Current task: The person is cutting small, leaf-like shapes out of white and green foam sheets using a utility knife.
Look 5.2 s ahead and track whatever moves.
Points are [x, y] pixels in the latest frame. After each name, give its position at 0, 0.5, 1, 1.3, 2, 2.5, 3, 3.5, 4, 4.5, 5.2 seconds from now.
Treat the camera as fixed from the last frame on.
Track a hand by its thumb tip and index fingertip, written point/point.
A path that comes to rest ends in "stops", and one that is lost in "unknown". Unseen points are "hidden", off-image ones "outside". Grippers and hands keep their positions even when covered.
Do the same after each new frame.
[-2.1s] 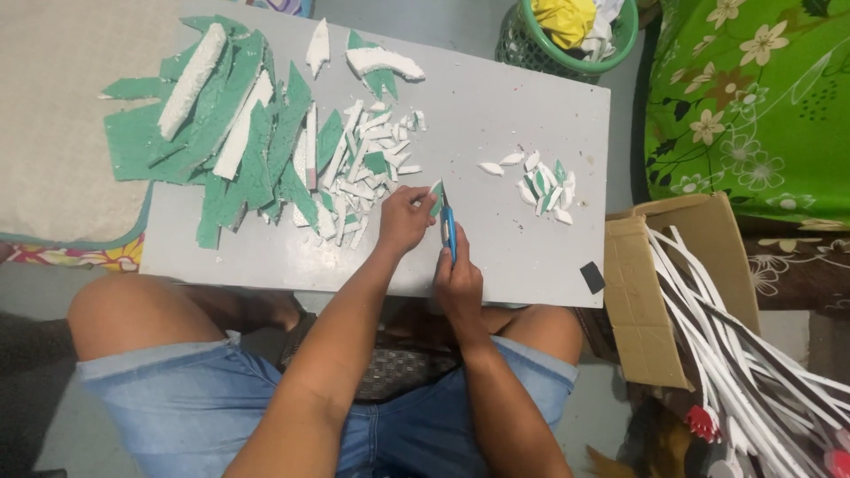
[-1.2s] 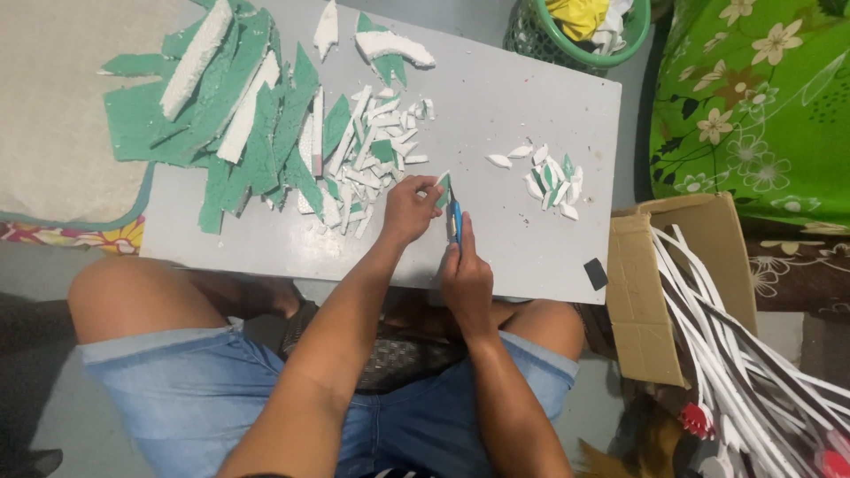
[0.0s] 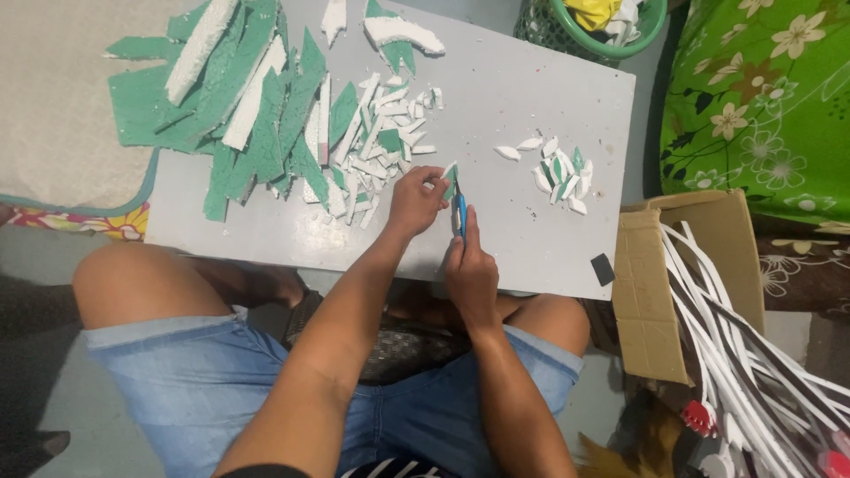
blue utility knife: [461, 210] [462, 196] [467, 200] [467, 200] [468, 209] [467, 205] [461, 207] [460, 215] [458, 215] [463, 231] [470, 225]
right hand: [460, 243]/[469, 204] [466, 226]/[470, 196] [473, 224]/[475, 197] [474, 222]/[476, 197] [475, 234]/[477, 209] [472, 223]/[473, 200] [467, 227]/[468, 204] [463, 231]/[466, 210] [462, 232]/[464, 210] [471, 254]/[473, 229] [467, 249]/[473, 227]

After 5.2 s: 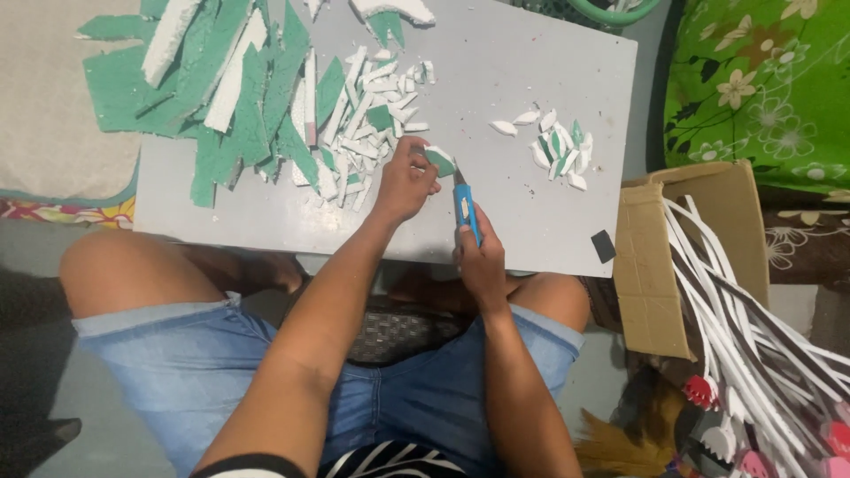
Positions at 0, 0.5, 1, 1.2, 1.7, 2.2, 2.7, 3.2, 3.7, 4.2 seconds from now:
blue utility knife: [465, 204] [463, 200] [462, 200] [462, 200] [455, 203] [457, 205] [453, 192] stops
left hand: [433, 167]/[429, 146] [431, 167]/[434, 149] [426, 171]/[428, 156] [425, 169]/[426, 155] [425, 169]/[425, 157] [427, 172]/[426, 162] stops
right hand: [462, 229]/[468, 207] [458, 225]/[467, 200] [461, 226]/[472, 195] [462, 231]/[470, 200] [458, 233]/[465, 202] [458, 235]/[467, 202] [455, 219]/[458, 190] stops

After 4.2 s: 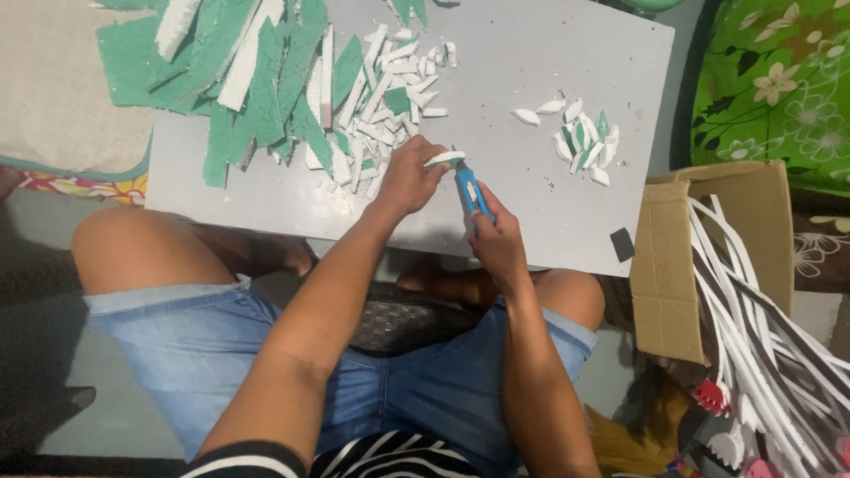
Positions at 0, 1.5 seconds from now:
blue utility knife: [469, 189] [478, 207]

